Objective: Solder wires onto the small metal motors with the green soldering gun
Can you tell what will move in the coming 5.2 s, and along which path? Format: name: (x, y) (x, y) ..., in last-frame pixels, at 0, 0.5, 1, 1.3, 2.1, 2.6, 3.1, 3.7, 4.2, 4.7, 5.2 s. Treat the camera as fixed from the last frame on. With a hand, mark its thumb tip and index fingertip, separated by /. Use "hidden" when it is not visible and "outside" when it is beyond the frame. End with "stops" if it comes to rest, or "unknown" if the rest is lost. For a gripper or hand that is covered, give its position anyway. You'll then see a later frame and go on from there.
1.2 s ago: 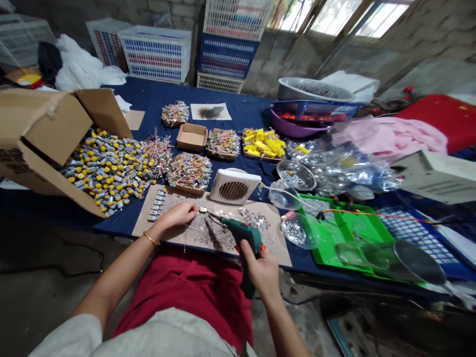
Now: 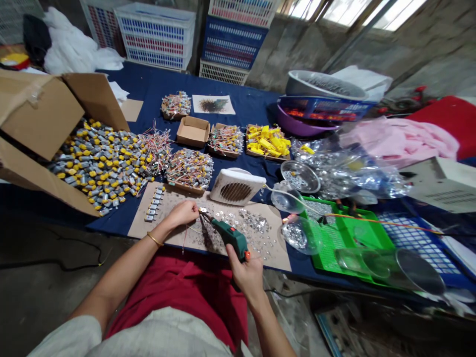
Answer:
green soldering gun: (233, 238) (233, 245) (248, 251) (247, 252) (252, 262) (254, 271) (257, 275) (237, 241) (231, 229) (225, 228) (266, 260)
small metal motor with yellow cap: (203, 209) (203, 209) (203, 209) (203, 209) (201, 223) stops
thin wire lead: (184, 239) (184, 238) (184, 237) (184, 237) (183, 251) (186, 254) (190, 255) (190, 252) stops
left hand: (195, 213)/(195, 216) (195, 214)/(195, 216) (194, 214)/(194, 216) (194, 214)/(194, 216) (192, 227)/(200, 222) (193, 238)/(192, 239) (190, 235)/(191, 235) (192, 227)/(193, 230) stops
right hand: (228, 244)/(226, 241) (228, 255)/(228, 246) (245, 260)/(242, 260) (244, 261)/(242, 259) (250, 270)/(247, 266) (251, 279)/(247, 285) (256, 282)/(251, 295) (234, 249)/(243, 264) (227, 237)/(245, 251) (220, 236)/(236, 248) (264, 264)/(262, 283)

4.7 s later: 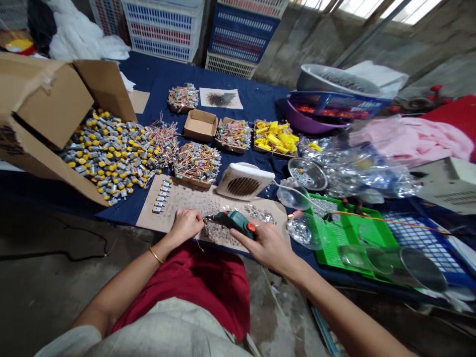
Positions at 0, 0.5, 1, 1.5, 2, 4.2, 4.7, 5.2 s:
green soldering gun: (236, 221) (275, 254) (282, 266) (281, 267) (285, 269) hidden hidden (296, 246)
left hand: (200, 220)/(201, 224) (201, 221)/(199, 224) (199, 221)/(199, 223) (195, 234)/(192, 227) (202, 233)/(197, 238) (168, 136)/(170, 138) (178, 145)/(181, 151) (139, 103)/(141, 100)
right hand: (232, 229)/(247, 241) (273, 257)/(270, 275) (284, 269)/(272, 281) (283, 271)/(272, 281) (286, 275)/(275, 284) unknown

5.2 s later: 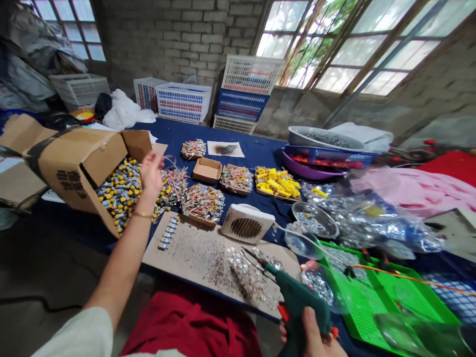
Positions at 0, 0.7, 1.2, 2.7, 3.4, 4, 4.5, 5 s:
green soldering gun: (300, 297) (291, 319) (285, 312) (311, 344) (297, 331) (286, 324) (292, 315) (297, 320)
thin wire lead: (168, 162) (204, 265) (205, 267) (240, 303) stops
left hand: (159, 156)/(160, 153) (198, 253)/(198, 253) (202, 260)/(200, 264) (240, 279)/(238, 285) stops
right hand: (299, 301)/(288, 313) (298, 325)/(284, 337) (288, 316)/(277, 329) (310, 356)/outside (295, 339)/outside (281, 335)/(279, 335) (287, 324)/(291, 345) (292, 329)/(295, 348)

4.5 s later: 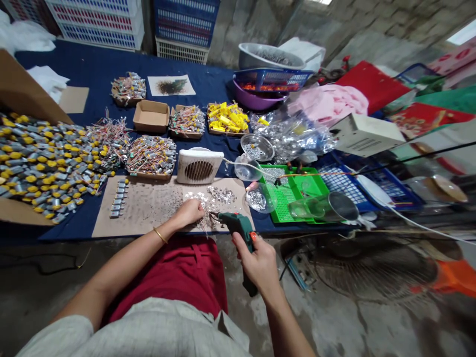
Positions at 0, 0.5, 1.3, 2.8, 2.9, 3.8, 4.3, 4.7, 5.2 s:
green soldering gun: (239, 225) (242, 227) (241, 228) (221, 223) (223, 224) (234, 225) (240, 226) (226, 221) (220, 221)
thin wire lead: (206, 228) (206, 228) (206, 228) (141, 221) (142, 223) (182, 218) (184, 212) hidden hidden
left hand: (201, 212)/(200, 216) (201, 212)/(201, 216) (201, 213)/(200, 217) (140, 230)/(142, 214) (142, 226)/(144, 218) (180, 215)/(177, 216) (186, 207)/(186, 210) stops
right hand: (234, 234)/(238, 244) (238, 235)/(241, 245) (238, 235)/(240, 244) (220, 232)/(222, 246) (222, 233)/(222, 246) unknown

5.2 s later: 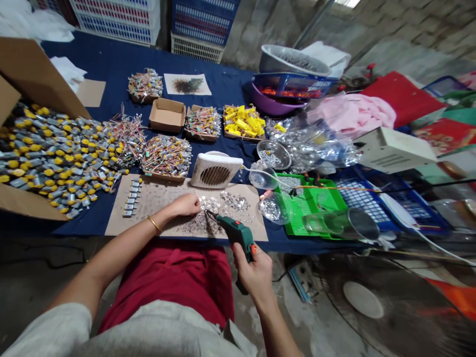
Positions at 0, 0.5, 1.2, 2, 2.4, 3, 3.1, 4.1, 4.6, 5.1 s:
green soldering gun: (237, 233) (235, 231) (229, 232) (236, 234) (237, 236) (238, 236) (238, 236) (225, 223) (214, 218) (212, 218)
row of small metal motors: (132, 197) (132, 197) (132, 197) (132, 197) (132, 197) (132, 197) (132, 197) hidden hidden (154, 202)
left hand: (197, 210)/(194, 215) (197, 209)/(195, 214) (197, 210)/(196, 214) (197, 210)/(196, 214) (197, 211)/(195, 214) (197, 210)/(195, 214) (197, 210)/(195, 214) (138, 182)/(140, 173) (142, 186)/(146, 177) (144, 190)/(152, 184)
right hand: (236, 243)/(234, 248) (232, 241)/(231, 245) (225, 241)/(225, 240) (232, 245)/(232, 249) (234, 247)/(234, 251) (234, 247)/(234, 251) (234, 247)/(234, 251) (245, 227)/(222, 216) (229, 222)/(214, 211) (227, 224)/(210, 214)

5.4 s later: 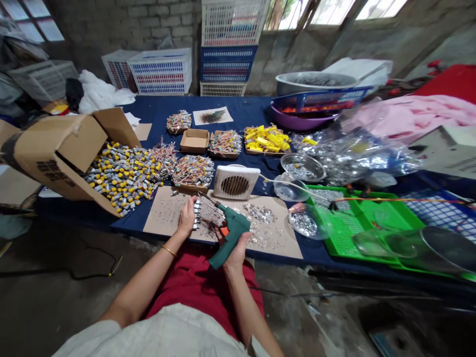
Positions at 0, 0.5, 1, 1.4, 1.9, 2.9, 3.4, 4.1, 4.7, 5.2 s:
green soldering gun: (234, 226) (249, 228) (242, 232) (261, 236) (269, 247) (227, 249) (224, 252) (222, 253) (230, 253) (238, 250)
thin wire lead: hidden hidden hidden hidden (204, 240) (189, 240) stops
left hand: (189, 200)/(196, 198) (194, 200)/(199, 193) (193, 201)/(196, 192) (216, 225)/(218, 227) (208, 228)/(206, 230) (189, 228)/(190, 232) stops
right hand: (249, 230)/(233, 221) (267, 235)/(247, 223) (258, 240)/(240, 229) (279, 246)/(260, 231) (287, 255)/(260, 248) (229, 258)/(235, 280) (222, 261)/(223, 264) (220, 264)/(219, 262) (229, 263)/(230, 271) (239, 251)/(235, 266)

